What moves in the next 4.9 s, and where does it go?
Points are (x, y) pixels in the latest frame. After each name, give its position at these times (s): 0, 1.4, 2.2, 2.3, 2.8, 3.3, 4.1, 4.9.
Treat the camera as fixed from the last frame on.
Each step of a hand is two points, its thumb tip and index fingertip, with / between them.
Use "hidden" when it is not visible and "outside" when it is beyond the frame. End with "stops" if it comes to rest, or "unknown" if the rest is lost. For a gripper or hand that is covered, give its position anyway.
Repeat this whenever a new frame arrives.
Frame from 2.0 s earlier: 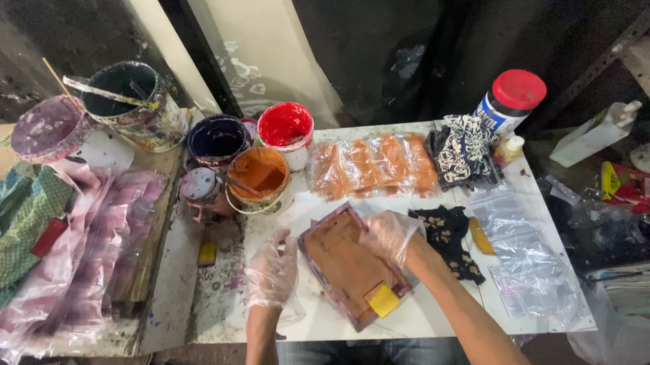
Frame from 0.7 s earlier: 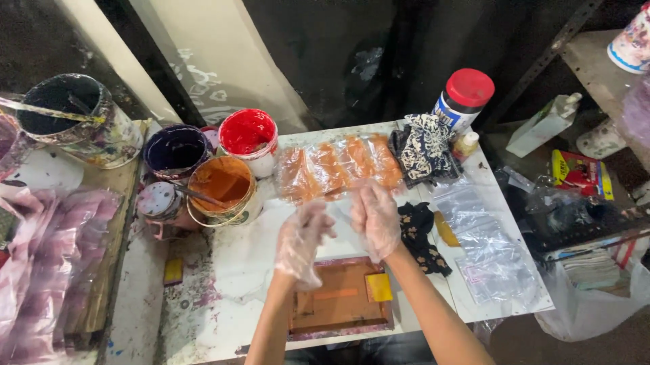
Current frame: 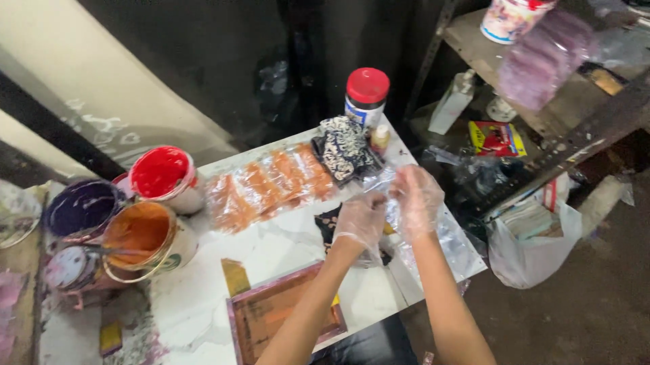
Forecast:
black floral rag: (331, 228) (331, 228) (331, 228) (331, 228) (331, 228) (331, 228) (361, 251) (353, 215)
strip of clear plastic bags: (394, 208) (416, 213) (410, 215) (411, 213) (407, 204) (432, 204) (393, 207) (387, 190)
left hand: (384, 199)/(388, 200) (394, 179)/(393, 182) (397, 180)/(396, 180) (405, 179)/(399, 176) (368, 165)/(368, 169) (443, 195)/(423, 157) (389, 253)/(381, 229) (352, 221)/(360, 212)
right hand: (400, 166)/(405, 171) (429, 202)/(427, 191) (404, 200)/(413, 177) (404, 190)/(406, 191) (457, 176)/(453, 176) (453, 156)/(439, 175) (410, 177)/(407, 183) (382, 183)/(380, 189)

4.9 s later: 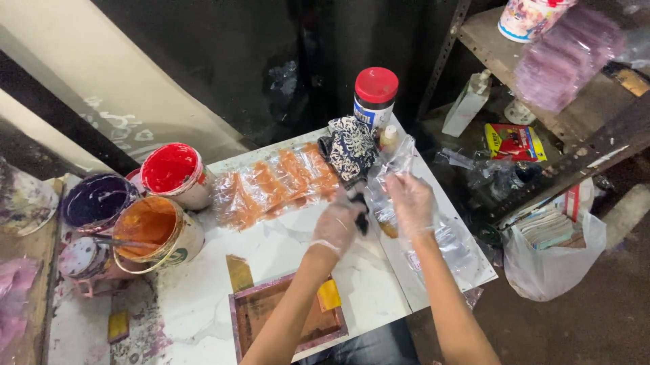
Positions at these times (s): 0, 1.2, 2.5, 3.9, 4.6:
black floral rag: (359, 213) (151, 322) stops
strip of clear plastic bags: (392, 188) (282, 213) (283, 241) (265, 242) (290, 241)
left hand: (357, 219)/(366, 210) (177, 287)/(182, 271) (241, 253)/(242, 244) (246, 196)/(262, 205) (242, 244)/(243, 225)
right hand: (388, 181)/(386, 187) (278, 205)/(279, 196) (326, 226)/(326, 210) (263, 233)/(262, 221) (333, 208)/(336, 212)

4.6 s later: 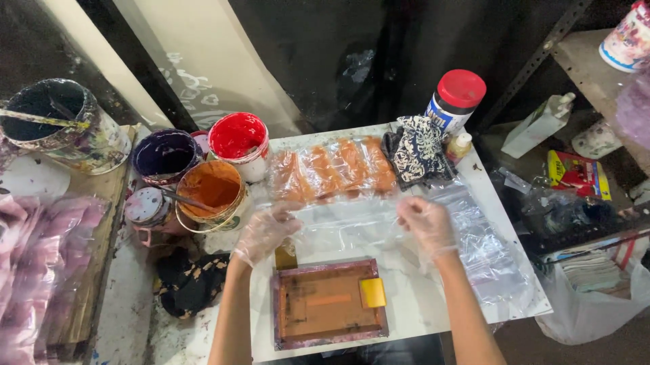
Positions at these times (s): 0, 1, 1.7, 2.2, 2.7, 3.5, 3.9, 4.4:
strip of clear plastic bags: (347, 231) (353, 245) (345, 243) (339, 242) (348, 240) (350, 243) (346, 242) (343, 244)
left hand: (302, 225)/(304, 205) (299, 248)/(293, 226) (287, 259)/(287, 254) (293, 240)/(274, 230) (296, 248)/(292, 247) (300, 244)/(294, 251) (289, 246)/(285, 245) (289, 249)/(279, 254)
right hand: (397, 207)/(397, 211) (411, 235)/(419, 223) (379, 265)/(389, 240) (377, 237)/(380, 219) (410, 220)/(404, 208) stops

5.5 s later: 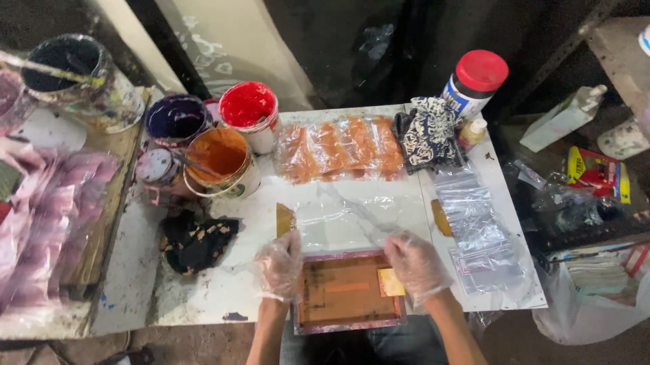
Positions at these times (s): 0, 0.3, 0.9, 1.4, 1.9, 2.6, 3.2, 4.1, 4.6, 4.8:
strip of clear plastic bags: (350, 215) (352, 211) (355, 213) (356, 212) (317, 216) stops
left hand: (294, 230)/(296, 248) (310, 213)/(288, 211) (298, 210)/(293, 208) (301, 215)/(284, 196) (277, 195)/(285, 202) (373, 227)/(373, 231) (353, 229)/(352, 217) (171, 213)/(198, 214) (203, 195)/(204, 187) (223, 193)/(206, 181)
right hand: (383, 247)/(384, 249) (412, 206)/(406, 195) (411, 207)/(411, 211) (408, 214)/(411, 193) (453, 175)/(429, 199) (450, 153)/(424, 177) (357, 172)/(356, 142) (236, 159)/(247, 165) (238, 170)/(248, 165) (237, 170)/(247, 163)

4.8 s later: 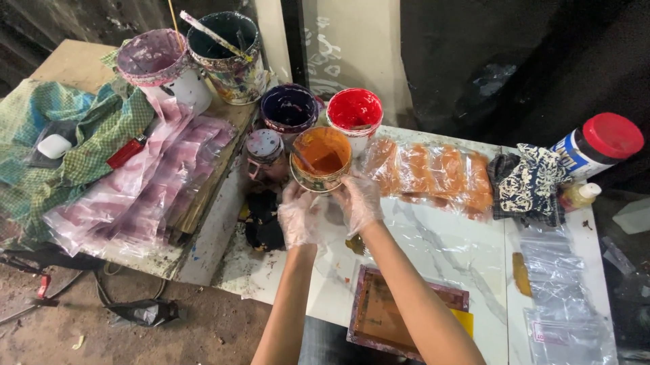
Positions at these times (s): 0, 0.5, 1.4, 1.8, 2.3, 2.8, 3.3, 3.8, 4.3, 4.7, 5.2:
orange paint bucket: (321, 159) (330, 161) (358, 219) (364, 245) (379, 236) (388, 241) (387, 231) (370, 224) (344, 221) (335, 225) (336, 221)
orange-coated stirring stick: (303, 159) (308, 162) (333, 220) (366, 220) (414, 231) (428, 243) (450, 229) (462, 229) (464, 276) (446, 282) (432, 286)
left hand: (317, 190)/(303, 175) (323, 196)/(308, 173) (387, 238)/(327, 190) (397, 236)/(348, 194) (391, 232)/(356, 196) (346, 216)/(357, 200) (354, 215)/(357, 198) (361, 223)/(346, 203) (363, 238)/(335, 212) (364, 262)/(324, 225) (372, 255)/(327, 213)
right hand: (338, 173)/(347, 169) (350, 182)/(354, 177) (419, 251)/(416, 256) (361, 231)/(350, 202) (426, 223)/(419, 219) (438, 242)/(444, 236) (494, 225)/(503, 217) (515, 226)/(517, 223) (513, 270)/(514, 270) (483, 277)/(480, 274) (457, 288)/(452, 282)

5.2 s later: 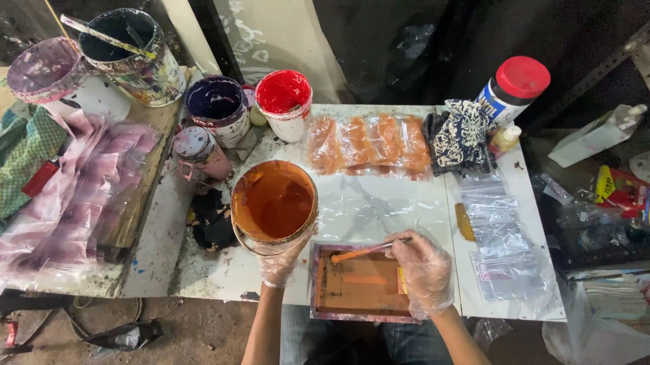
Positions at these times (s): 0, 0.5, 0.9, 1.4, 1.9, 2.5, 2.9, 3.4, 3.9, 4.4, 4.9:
orange paint bucket: (274, 206) (274, 204) (274, 202) (275, 202) (276, 205) (275, 210) (275, 211) (302, 214) (263, 163) (255, 152) (250, 147)
orange-coated stirring stick: (370, 249) (365, 256) (367, 251) (368, 247) (370, 251) (371, 246) (383, 235) (356, 201) (298, 141) (280, 134) (274, 128)
left hand: (313, 232)/(264, 200) (312, 229)/(265, 197) (312, 231)/(260, 195) (317, 230)/(275, 198) (313, 231)/(284, 203) (314, 234)/(270, 203) (313, 240)/(273, 205) (322, 226)/(271, 192) (302, 188)/(237, 156) (227, 167)/(239, 144) (282, 175)/(245, 167)
right hand: (393, 247)/(388, 242) (381, 256)/(373, 252) (387, 240)/(383, 239) (380, 236)/(387, 232) (390, 235)/(389, 235) (388, 229)/(388, 231) (413, 214)/(410, 213) (396, 177)/(397, 180) (319, 148)/(295, 134) (283, 138)/(283, 142) (328, 129)/(312, 146)

